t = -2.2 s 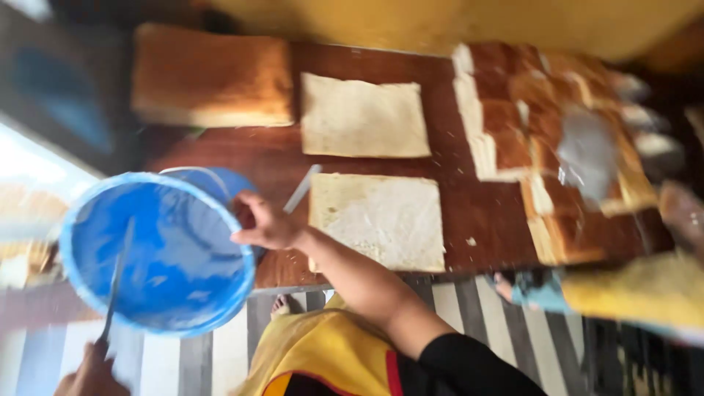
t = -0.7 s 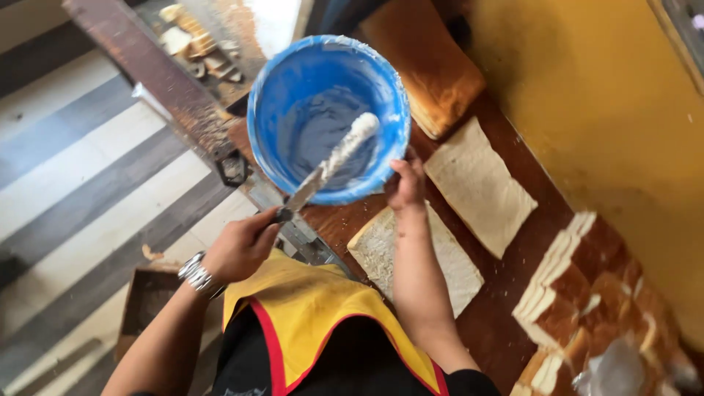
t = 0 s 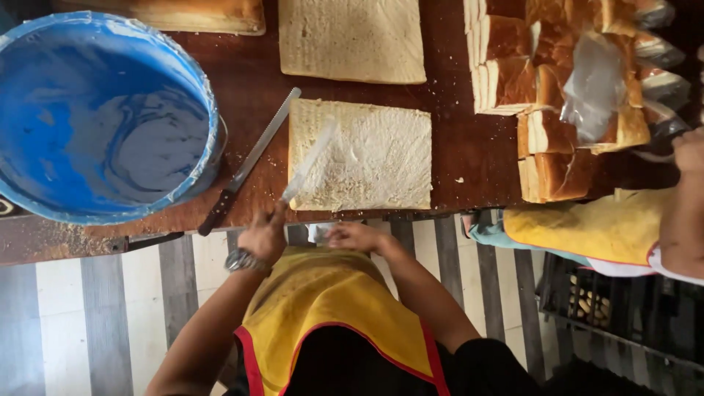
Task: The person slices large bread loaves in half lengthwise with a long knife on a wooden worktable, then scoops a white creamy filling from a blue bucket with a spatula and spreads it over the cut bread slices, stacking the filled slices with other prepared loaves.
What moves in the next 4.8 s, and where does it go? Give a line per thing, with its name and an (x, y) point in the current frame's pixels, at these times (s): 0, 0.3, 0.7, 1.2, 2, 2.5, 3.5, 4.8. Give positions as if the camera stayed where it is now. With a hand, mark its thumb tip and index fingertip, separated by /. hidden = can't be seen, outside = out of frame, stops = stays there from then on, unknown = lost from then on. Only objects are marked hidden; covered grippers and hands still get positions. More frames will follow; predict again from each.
black-handled metal spatula: (301, 176) (305, 176) (290, 168) (294, 121) (284, 149) (295, 199) (274, 125) (359, 173)
left hand: (278, 223)/(283, 198) (266, 241)/(273, 220) (285, 219)/(276, 206) (274, 159)/(274, 140) (273, 197)/(267, 175) (286, 246)/(283, 227) (267, 163)/(262, 141) (337, 204)/(336, 196)
right hand: (330, 247)/(325, 240) (396, 214)/(395, 214) (429, 189)/(441, 175) (429, 190)/(436, 178) (428, 183)/(435, 178) (431, 177)/(438, 176) (426, 184)/(442, 170) (426, 187)/(441, 166)

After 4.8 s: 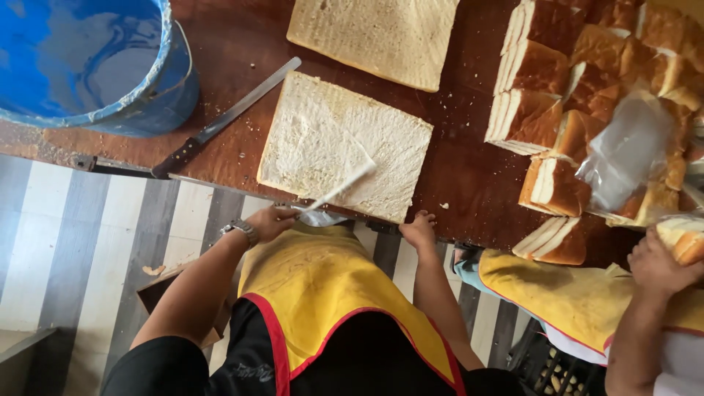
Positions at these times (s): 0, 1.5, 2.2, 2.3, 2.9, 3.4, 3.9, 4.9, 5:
black-handled metal spatula: (328, 196) (313, 149) (344, 194) (328, 194) (251, 207) (308, 186) (209, 212) hidden hidden
left hand: (292, 223)/(298, 212) (293, 185)/(294, 173) (306, 218)/(312, 200) (294, 223)/(297, 206) (230, 260)/(210, 239) (274, 209)/(273, 203) (160, 250)/(160, 246) (81, 87)/(74, 82) (95, 90)/(89, 84)

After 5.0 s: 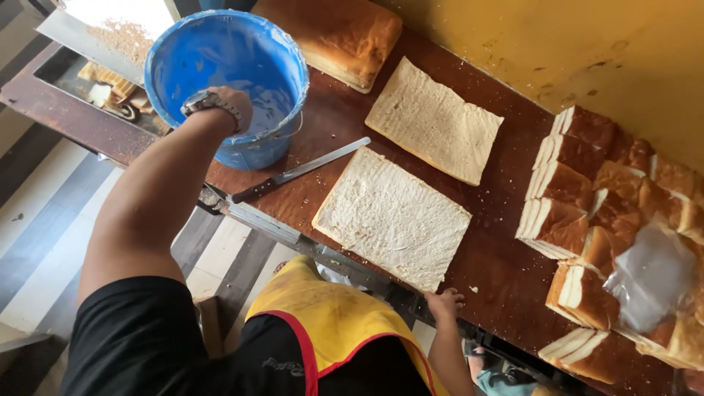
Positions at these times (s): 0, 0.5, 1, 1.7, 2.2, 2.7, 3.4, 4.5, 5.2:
black-handled metal spatula: hidden (245, 97) (308, 205) (280, 224) (357, 260) (365, 273) (303, 244) (358, 230) (307, 152)
left hand: (235, 116)/(231, 113) (229, 109)/(222, 119) (262, 241)/(271, 222) (244, 232)/(256, 229) (329, 274)/(335, 267) (338, 276)/(347, 266) (275, 268)/(279, 251) (333, 245)/(343, 229) (284, 199)/(268, 171)

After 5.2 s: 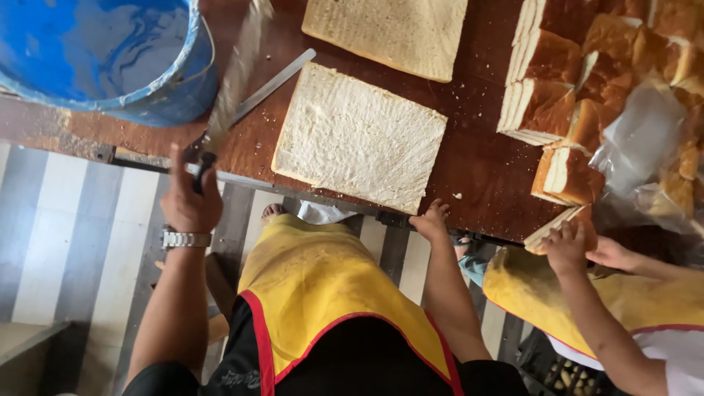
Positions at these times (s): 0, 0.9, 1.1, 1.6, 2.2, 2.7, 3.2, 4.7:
black-handled metal spatula: (229, 97) (119, 121) (118, 129) (121, 130) hidden hidden (151, 40) (151, 40)
bottom bread half with pale crust: (359, 137) (371, 146) (371, 149) (373, 155) (358, 185) stops
top bread half with brown crust: (385, 30) (385, 30) (385, 30) (385, 30) outside (419, 14) outside (348, 122)
left hand: (212, 171)/(177, 144) (51, 152)/(27, 131) (70, 141)/(62, 121) (104, 135)/(95, 103) (350, 22)/(342, 13) outside (366, 1)/outside (288, 140)/(284, 141)
right hand: (410, 217)/(442, 196) (347, 197)/(364, 158) (378, 207)/(393, 170) (428, 132)/(465, 127) (455, 55)/(465, 60) (483, 60)/(486, 53) (511, 47)/(519, 24) (422, 180)/(419, 175)

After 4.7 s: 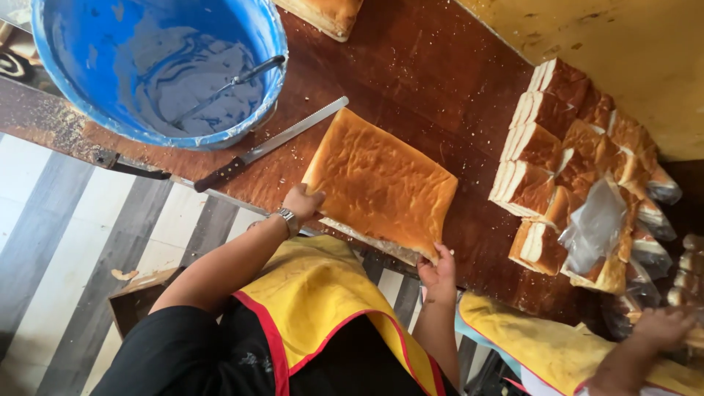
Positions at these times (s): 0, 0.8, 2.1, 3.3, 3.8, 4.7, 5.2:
bottom bread half with pale crust: (368, 240) (368, 240) hidden (352, 177) (350, 190) (366, 195) (359, 200)
top bread half with brown crust: (381, 183) (385, 177) (354, 193) hidden hidden hidden hidden
left hand: (324, 192)/(315, 190) (319, 193)/(305, 178) (333, 138)/(332, 114) (332, 209)/(339, 205) (326, 227)/(331, 227) (319, 205)/(310, 195) (327, 180)/(321, 175)
right hand: (437, 242)/(433, 237) (423, 245)/(422, 245) (426, 192)/(428, 189) (413, 252)/(418, 255) (420, 266)/(422, 266) (435, 253)/(435, 255) (439, 237)/(442, 237)

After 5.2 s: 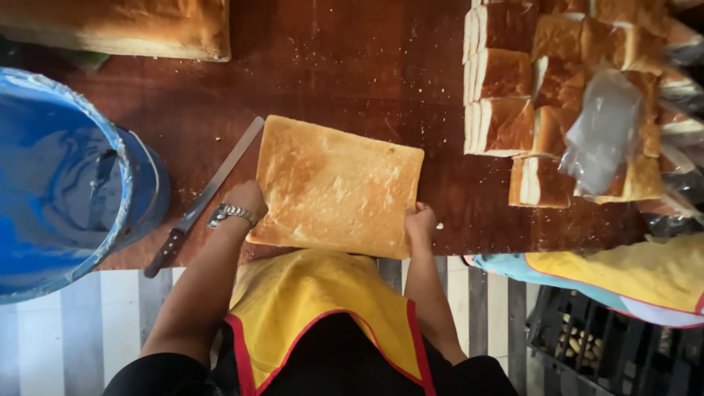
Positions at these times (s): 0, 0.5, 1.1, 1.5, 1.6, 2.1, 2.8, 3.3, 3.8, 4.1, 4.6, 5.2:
bottom bread half with pale crust: (337, 187) (332, 190) (314, 199) (299, 195) (296, 196) (308, 188) (310, 196) (304, 207) (316, 179) (321, 188) (326, 190) (319, 200)
left hand: (259, 196)/(255, 192) (275, 145)/(264, 129) (252, 186)/(240, 185) (229, 232)/(213, 224) (226, 228)/(209, 223) (227, 223)/(211, 218) (226, 223)/(211, 221) (220, 230)/(203, 235) (259, 259)/(259, 221) (300, 253)/(314, 242) (272, 250)/(287, 241) (243, 258)/(245, 248)
right hand: (410, 204)/(416, 202) (384, 165)/(390, 152) (433, 202)/(438, 194) (386, 219)/(390, 220) (385, 216)/(391, 218) (388, 214)/(391, 214) (393, 200)/(396, 199) (387, 173)/(394, 170) (375, 227)/(381, 225) (343, 255)/(341, 253) (365, 260)/(361, 256) (384, 266)/(390, 261)

